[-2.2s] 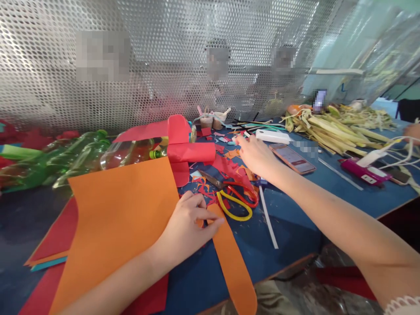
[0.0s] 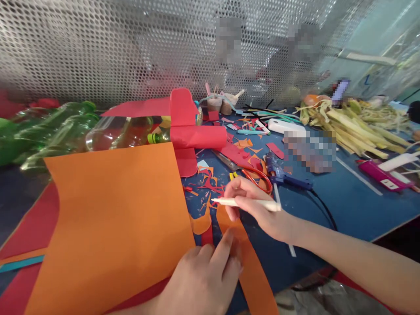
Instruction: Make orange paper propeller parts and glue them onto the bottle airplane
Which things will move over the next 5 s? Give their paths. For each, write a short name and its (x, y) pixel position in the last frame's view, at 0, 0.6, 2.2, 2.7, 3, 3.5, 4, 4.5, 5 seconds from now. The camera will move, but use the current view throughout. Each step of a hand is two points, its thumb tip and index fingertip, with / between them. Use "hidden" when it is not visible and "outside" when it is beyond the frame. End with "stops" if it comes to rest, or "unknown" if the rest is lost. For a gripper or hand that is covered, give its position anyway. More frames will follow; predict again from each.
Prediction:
orange paper propeller strip: (248, 262) (248, 262) (248, 262) (248, 262) (248, 262) (248, 262) (245, 260) (241, 257) (252, 253)
white marker pen: (248, 204) (251, 208) (253, 207) (259, 204) (262, 204) (271, 192) (277, 183) (273, 181) (281, 177)
right hand: (232, 194)/(229, 198) (225, 209)/(242, 213) (231, 200)/(246, 207) (238, 201)/(252, 204) (240, 201)/(255, 205) (245, 189)/(262, 194) (251, 172)/(263, 179) (248, 174)/(259, 180) (260, 163)/(266, 172)

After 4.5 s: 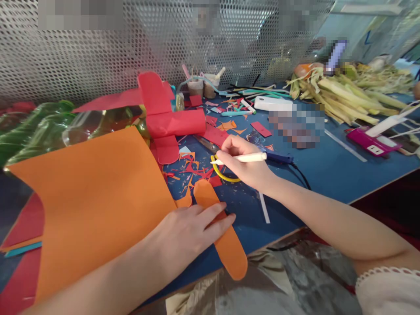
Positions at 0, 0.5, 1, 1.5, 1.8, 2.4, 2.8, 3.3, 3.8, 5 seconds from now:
orange paper propeller strip: (220, 230) (223, 226) (196, 179) (188, 203) (205, 231) (217, 226) (217, 221) (223, 233) (225, 231) (212, 230)
white marker pen: (240, 158) (246, 153) (243, 151) (236, 158) (232, 163) (233, 165) (232, 169) (213, 188) (217, 189) (213, 188)
left hand: (202, 222)/(231, 216) (210, 203)/(216, 211) (187, 176)/(182, 171) (189, 183)/(189, 182) (195, 215)/(198, 204) (191, 224)/(213, 215) (204, 222)/(212, 222) (194, 235)/(212, 222) (195, 236)/(214, 224) (180, 238)/(206, 228)
right hand: (217, 154)/(228, 158) (223, 141)/(232, 150) (217, 162)/(224, 145) (213, 158)/(219, 150) (213, 168)/(214, 156) (211, 161)/(212, 159) (212, 165)/(211, 170) (199, 189)/(212, 188) (203, 189)/(217, 191) (199, 190)/(211, 191)

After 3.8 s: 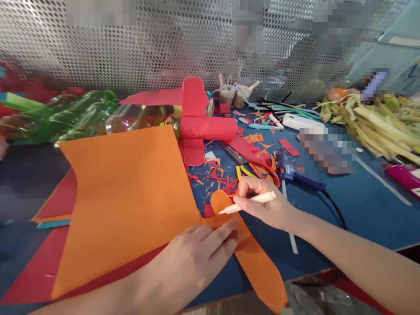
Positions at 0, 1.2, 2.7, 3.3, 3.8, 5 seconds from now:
orange paper propeller strip: (249, 249) (235, 245) stops
white marker pen: (249, 203) (246, 201) (239, 205) (251, 198) (255, 200) (237, 220)
left hand: (219, 248)/(237, 239) (203, 247)/(228, 242) (204, 248)/(225, 238) (202, 249)/(227, 239) (204, 244)/(229, 236) unknown
right hand: (233, 199)/(248, 205) (231, 200)/(243, 203) (224, 206)/(236, 211) (235, 194)/(252, 201) (238, 196)/(255, 202) (234, 224)/(242, 220)

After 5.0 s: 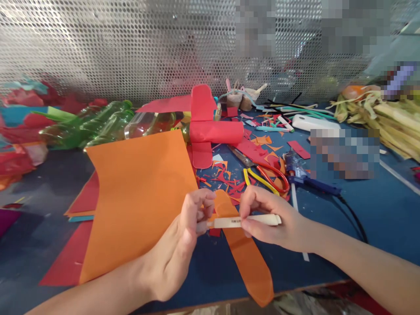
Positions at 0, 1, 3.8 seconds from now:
orange paper propeller strip: (243, 248) (243, 248) (228, 198)
white marker pen: (243, 221) (250, 213) (282, 141)
yellow and red handled scissors: (253, 170) (253, 170) (280, 196)
right hand: (240, 225)/(247, 221) (247, 209)/(242, 209) (333, 265)/(240, 195)

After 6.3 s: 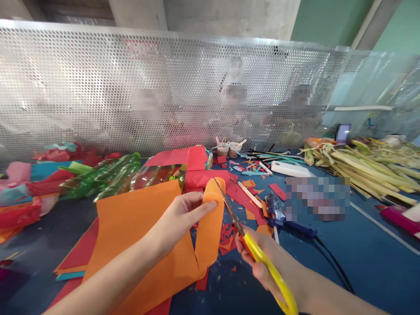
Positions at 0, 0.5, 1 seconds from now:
orange paper propeller strip: (210, 224) (205, 221) (203, 213)
right hand: (228, 270)/(241, 257) (250, 266)/(246, 257) (253, 267)/(246, 255)

